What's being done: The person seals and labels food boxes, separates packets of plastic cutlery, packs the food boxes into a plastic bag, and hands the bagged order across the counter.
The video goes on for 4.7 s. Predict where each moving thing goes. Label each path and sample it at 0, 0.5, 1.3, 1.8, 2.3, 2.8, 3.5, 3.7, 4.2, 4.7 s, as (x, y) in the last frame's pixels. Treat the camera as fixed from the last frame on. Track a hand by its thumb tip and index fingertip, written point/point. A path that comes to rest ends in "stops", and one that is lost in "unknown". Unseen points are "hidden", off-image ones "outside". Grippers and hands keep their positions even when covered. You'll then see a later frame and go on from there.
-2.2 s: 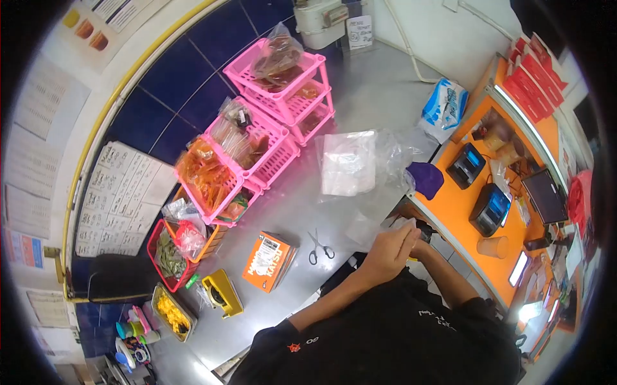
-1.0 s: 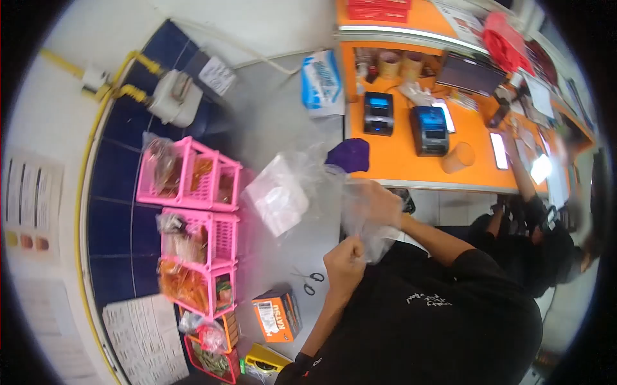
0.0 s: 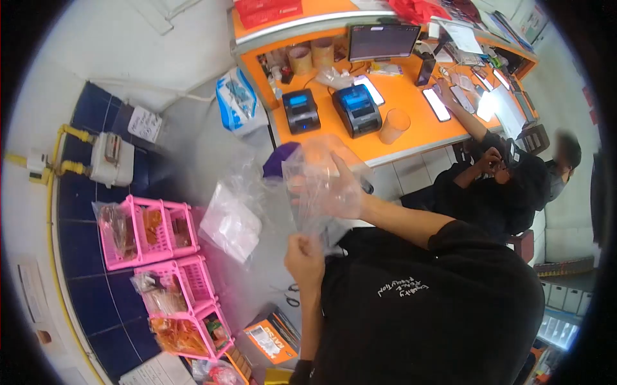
clear plastic bag: (323, 191) (301, 206) (303, 282) (319, 335) (317, 335) (313, 306) (298, 268) (293, 262) (302, 266) (327, 277)
clear acrylic sign stand with QR code and handwritten note: (145, 124) (145, 124) (145, 124) (145, 124) (145, 124) (145, 124) (144, 125) (145, 125) (178, 136) (224, 171)
left hand: (305, 238)/(304, 241) (306, 245)/(290, 242) (304, 326)/(301, 322) (312, 361)/(284, 361) (306, 359)/(284, 357) (322, 330)/(319, 325) (296, 271)/(302, 276) (296, 269)/(301, 274) (310, 285)/(314, 289) (292, 306)/(299, 305)
right hand: (335, 154)/(300, 175) (300, 199)/(286, 185) (319, 284)/(297, 269) (253, 342)/(252, 328) (256, 335)/(259, 317) (239, 293)/(240, 290) (123, 120)/(112, 115) (126, 118)/(123, 114) (189, 135)/(187, 136) (271, 193)/(267, 190)

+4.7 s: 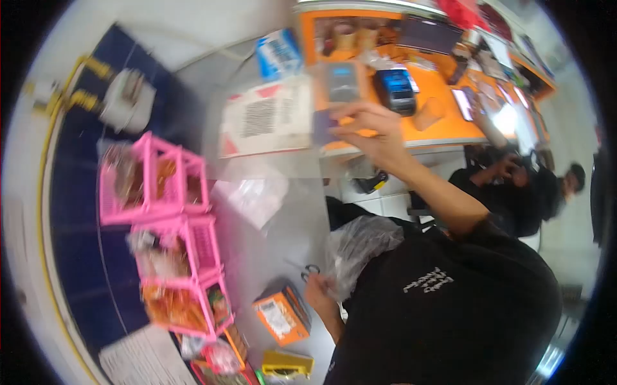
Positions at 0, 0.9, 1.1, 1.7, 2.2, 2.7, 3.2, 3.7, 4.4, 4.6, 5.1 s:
clear plastic bag: (359, 248) (361, 258) (365, 258) (367, 255) (370, 252) (375, 253) (372, 255) (371, 248) stops
clear acrylic sign stand with QR code and handwritten note: (268, 117) (420, 197) (455, 193) (503, 128) (513, 125) (517, 122) (508, 102) (491, 89) stops
left hand: (318, 278)/(324, 278) (337, 270)/(330, 255) (349, 269)/(344, 258) (358, 270)/(351, 260) (363, 268)/(355, 258) (369, 268)/(361, 259) (369, 274)/(360, 266) (371, 266)/(361, 259) stops
right hand: (339, 137)/(340, 131) (469, 207)/(472, 205) (499, 178)/(502, 173) (514, 103)/(513, 95) (520, 94)/(522, 95) (525, 92)/(527, 90) (512, 73)/(516, 74) (496, 59)/(499, 59) (494, 59)/(499, 64) (495, 63)/(499, 65) (500, 69)/(499, 68)

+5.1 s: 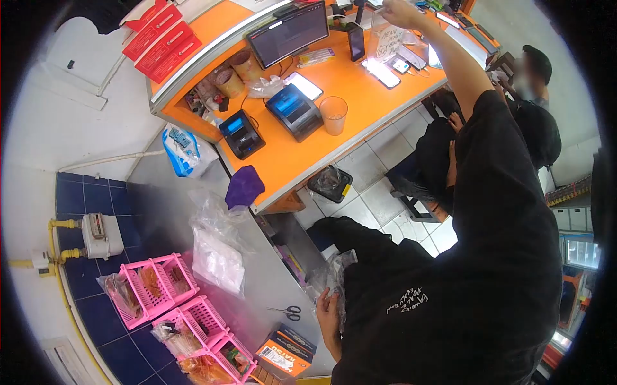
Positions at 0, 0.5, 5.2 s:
clear plastic bag: (331, 275) (333, 275) (304, 246)
left hand: (335, 296)/(328, 289) (335, 297)/(330, 290) (285, 251)/(285, 248)

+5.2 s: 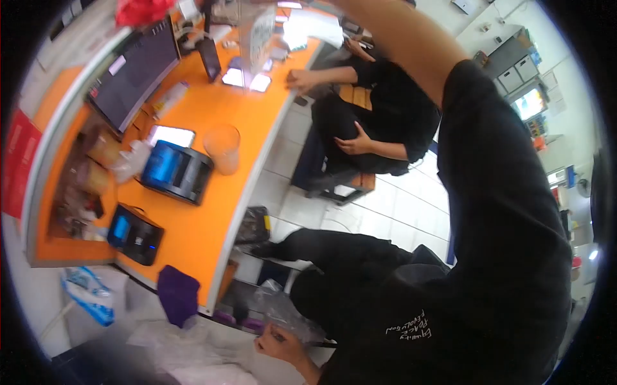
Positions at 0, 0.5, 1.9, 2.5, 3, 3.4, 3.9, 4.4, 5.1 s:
clear plastic bag: (284, 310) (287, 316) (294, 304) (279, 338) (326, 365) (346, 369) (344, 359) (385, 365) (379, 365)
clear acrylic sign stand with QR code and handwritten note: (258, 40) (275, 38) hidden outside (106, 356) stops
left hand: (272, 329)/(269, 326) (273, 327)/(270, 323) (279, 332)/(268, 326) (281, 351)/(280, 348) (330, 372)/(336, 360) (356, 380)/(359, 366) outside/(365, 376) (399, 369)/(397, 378) outside
right hand: (252, 2)/outside outside (431, 315)/(437, 306) unknown

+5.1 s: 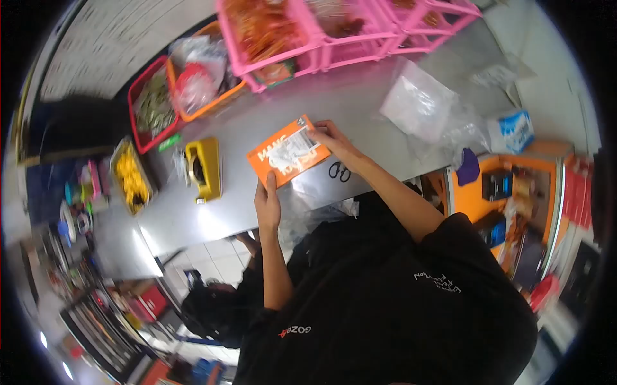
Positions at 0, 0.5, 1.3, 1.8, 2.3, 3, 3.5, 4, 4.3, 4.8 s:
clear plastic bag: (313, 218) (354, 234) (438, 284) (456, 296) (453, 300) (406, 266) (416, 284) (426, 298) (417, 296) (408, 290)
stack of orange food boxes: (288, 153) (371, 186) (447, 296) (430, 308) (427, 305) (397, 272) (409, 289) (406, 292) stops
left hand: (268, 175)/(269, 172) (351, 214)/(336, 183) (462, 268)/(454, 267) (461, 294)/(455, 293) (436, 318)/(437, 316) (408, 313)/(409, 314) (412, 300)/(417, 301) (434, 310)/(441, 307) (438, 278)/(433, 270) (423, 269)/(410, 265)
right hand: (309, 132)/(312, 126) (398, 192)/(389, 169) (455, 318)/(459, 299) (428, 323)/(432, 311) (413, 312)/(417, 305) (366, 313)/(368, 314) (400, 294)/(399, 286) (408, 302)/(407, 293) (407, 310)/(404, 300) (407, 312)/(405, 301)

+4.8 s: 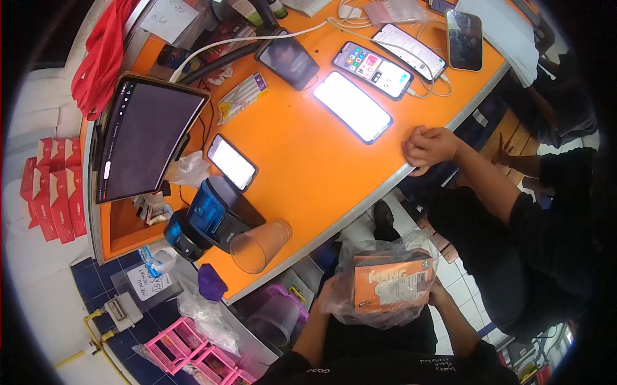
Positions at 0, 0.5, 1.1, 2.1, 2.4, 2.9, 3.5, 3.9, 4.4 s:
clear plastic bag: (381, 281) (368, 276) (361, 268) (345, 289) (347, 290) (359, 291) (376, 268) (352, 238) (333, 226)
stack of orange food boxes: (391, 279) (388, 276) (378, 269) (358, 289) (358, 288) (371, 290) (372, 247) (350, 224) (318, 219)
left hand: (343, 268)/(353, 269) (344, 274)/(356, 266) (345, 285)/(351, 277) (342, 298)/(356, 290) (347, 303)/(360, 296) (368, 306)/(379, 298) (347, 317)/(388, 302) (332, 327)/(325, 313) (356, 265)/(327, 213)
right hand: (416, 285)/(413, 259) (413, 285)/(413, 254) (402, 279)/(406, 248) (383, 302)/(378, 282) (384, 304)/(378, 284) (399, 309)/(384, 297) (400, 279)/(417, 243) (371, 252)/(402, 219) (358, 241)/(367, 216)

